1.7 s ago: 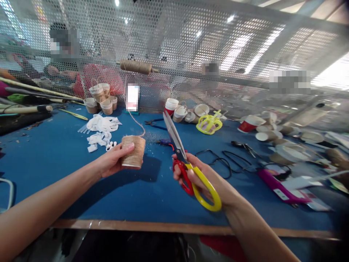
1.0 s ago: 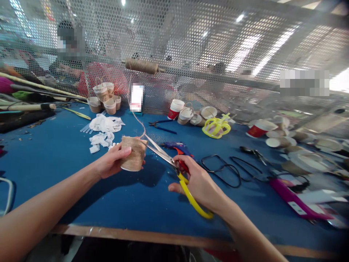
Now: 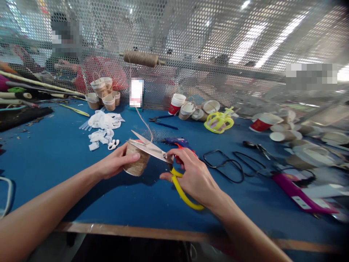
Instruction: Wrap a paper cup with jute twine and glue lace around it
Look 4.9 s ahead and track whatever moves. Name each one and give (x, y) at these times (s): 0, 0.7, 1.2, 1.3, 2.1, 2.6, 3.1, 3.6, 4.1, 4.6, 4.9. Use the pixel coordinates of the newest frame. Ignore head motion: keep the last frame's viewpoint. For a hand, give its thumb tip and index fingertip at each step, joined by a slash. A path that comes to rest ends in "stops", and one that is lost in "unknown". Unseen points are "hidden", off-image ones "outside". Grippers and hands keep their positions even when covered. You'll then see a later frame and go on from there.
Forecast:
twine-wrapped paper cup: (137, 159) (137, 159) (137, 158) (138, 159) (148, 170) (150, 168) (152, 167) (147, 172) (145, 167) (148, 169) (148, 169)
red and yellow scissors: (172, 164) (174, 165) (171, 169) (170, 171) stops
jute twine strand: (145, 123) (146, 124) hidden hidden hidden hidden (122, 100) (133, 119) stops
left hand: (141, 155)/(145, 145) (141, 155)/(144, 146) (138, 157)/(143, 142) (140, 161)/(143, 143) (155, 170)/(156, 160) (113, 110)/(112, 107) (123, 101)/(122, 101) (142, 133)/(141, 135) (143, 144)/(137, 146) (140, 137)/(133, 141) (133, 144)/(135, 139)
right hand: (158, 175)/(167, 160) (160, 175)/(168, 162) (169, 171)/(169, 157) (171, 174)/(168, 160) (159, 156)/(162, 166) (163, 154)/(165, 163) (164, 154)/(166, 163) (157, 158)/(160, 167) (150, 167)/(150, 171) (163, 154)/(162, 162) (185, 134)/(179, 140)

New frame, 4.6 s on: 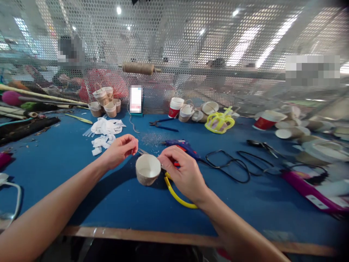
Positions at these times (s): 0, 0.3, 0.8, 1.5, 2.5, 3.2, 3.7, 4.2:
twine-wrapped paper cup: (148, 170) (148, 171) (148, 166) (143, 156) (140, 154) stops
blue hot glue gun: (182, 146) (182, 146) (183, 146) (193, 143) (185, 159) (187, 156) (187, 146) (185, 151)
left hand: (139, 140)/(133, 145) (133, 146)/(135, 143) (148, 173)/(152, 157) (143, 151)/(150, 150) (149, 151)/(144, 145) (146, 150)/(140, 142) (145, 147)/(142, 143) (146, 148)/(143, 143)
right hand: (161, 155)/(162, 163) (183, 136)/(178, 141) (180, 149)/(182, 146) (178, 152)/(175, 153) (170, 162)/(172, 171) (174, 160)/(186, 180) (174, 150)/(171, 156) (176, 153)/(171, 158)

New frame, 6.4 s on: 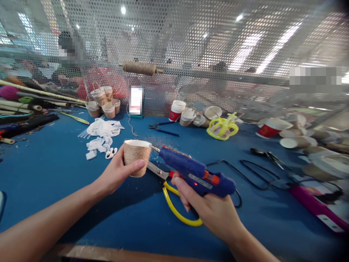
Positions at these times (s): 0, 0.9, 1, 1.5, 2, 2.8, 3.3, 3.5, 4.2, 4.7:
twine-wrapped paper cup: (136, 158) (138, 159) (137, 159) (136, 157) (135, 154) (133, 152) (135, 153) (135, 154) (143, 160) (147, 155)
red and yellow scissors: (170, 185) (170, 185) (170, 185) (170, 185) (170, 185) (170, 185) (170, 185) (170, 185) (190, 186) (199, 191)
blue hot glue gun: (195, 172) (190, 175) (190, 172) (194, 173) (191, 169) (195, 142) (180, 142) (178, 141) (180, 144) (180, 144)
left hand: (146, 160)/(140, 148) (146, 160)/(141, 149) (146, 160)/(141, 149) (145, 162)/(140, 148) (146, 163)/(137, 145) (142, 158)/(135, 144) (142, 163)/(136, 144) (142, 165)/(136, 146) (148, 174)/(143, 151) (147, 170)/(142, 148)
right hand: (174, 177)/(174, 188) (173, 178)/(171, 184) (172, 178)/(171, 183) (173, 177)/(170, 183) (173, 175)/(172, 183) (184, 144)/(186, 148) (179, 145)/(181, 143) (179, 144)/(183, 143) (183, 175)/(182, 175) (158, 172)/(160, 165)

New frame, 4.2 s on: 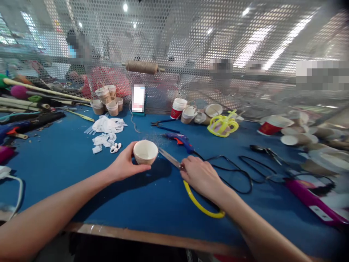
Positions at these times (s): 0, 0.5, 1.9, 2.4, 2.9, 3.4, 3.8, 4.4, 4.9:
red and yellow scissors: (190, 178) (198, 182) (199, 173) stops
long white lace strip: hidden hidden (134, 170) (147, 177) (136, 178) (134, 178) (133, 178) (136, 179) (139, 179)
short white lace piece: hidden hidden (98, 148) (98, 148) (98, 148) (98, 148) (100, 140) (157, 173) (124, 178)
left hand: (151, 166)/(146, 145) (149, 163)/(144, 143) (152, 158)/(144, 160) (154, 179)/(147, 179) (105, 141)/(103, 144) (100, 133)/(98, 134) (98, 136)/(99, 135) (158, 178)/(151, 180) (142, 165)/(134, 155)
right hand: (183, 169)/(182, 168) (160, 165)/(161, 159) (159, 171)/(156, 159) (159, 169)/(161, 172) (157, 175)/(161, 178) (157, 176)/(158, 180) (158, 176)/(158, 179) (157, 174)/(156, 173) (160, 177)/(158, 174)

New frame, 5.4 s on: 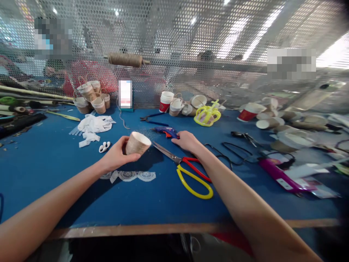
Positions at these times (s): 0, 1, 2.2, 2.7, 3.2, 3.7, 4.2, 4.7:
twine-wrapped paper cup: (137, 145) (130, 149) stops
blue hot glue gun: (170, 132) (178, 146) (178, 149) (179, 146) (181, 145) stops
left hand: (140, 155)/(135, 142) (133, 146)/(131, 143) (131, 146)/(128, 142) (133, 148)/(129, 143) (133, 149)/(129, 142) (132, 147)/(129, 142) (134, 150)/(130, 143) (133, 151)/(130, 142)
right hand: (170, 136)/(171, 134) (166, 158)/(170, 159) (167, 158)/(171, 164) (168, 157)/(176, 163) stops

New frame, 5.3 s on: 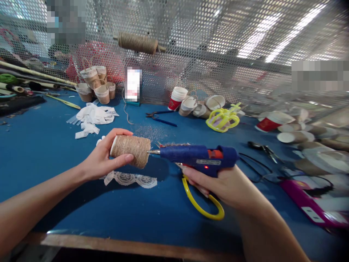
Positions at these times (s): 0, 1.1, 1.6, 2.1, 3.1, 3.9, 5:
right hand: (179, 168)/(190, 179) (181, 163)/(193, 176) (177, 172)/(186, 181) (180, 161)/(188, 171) (181, 162)/(194, 175) (179, 168)/(190, 179) (179, 164)/(187, 175)

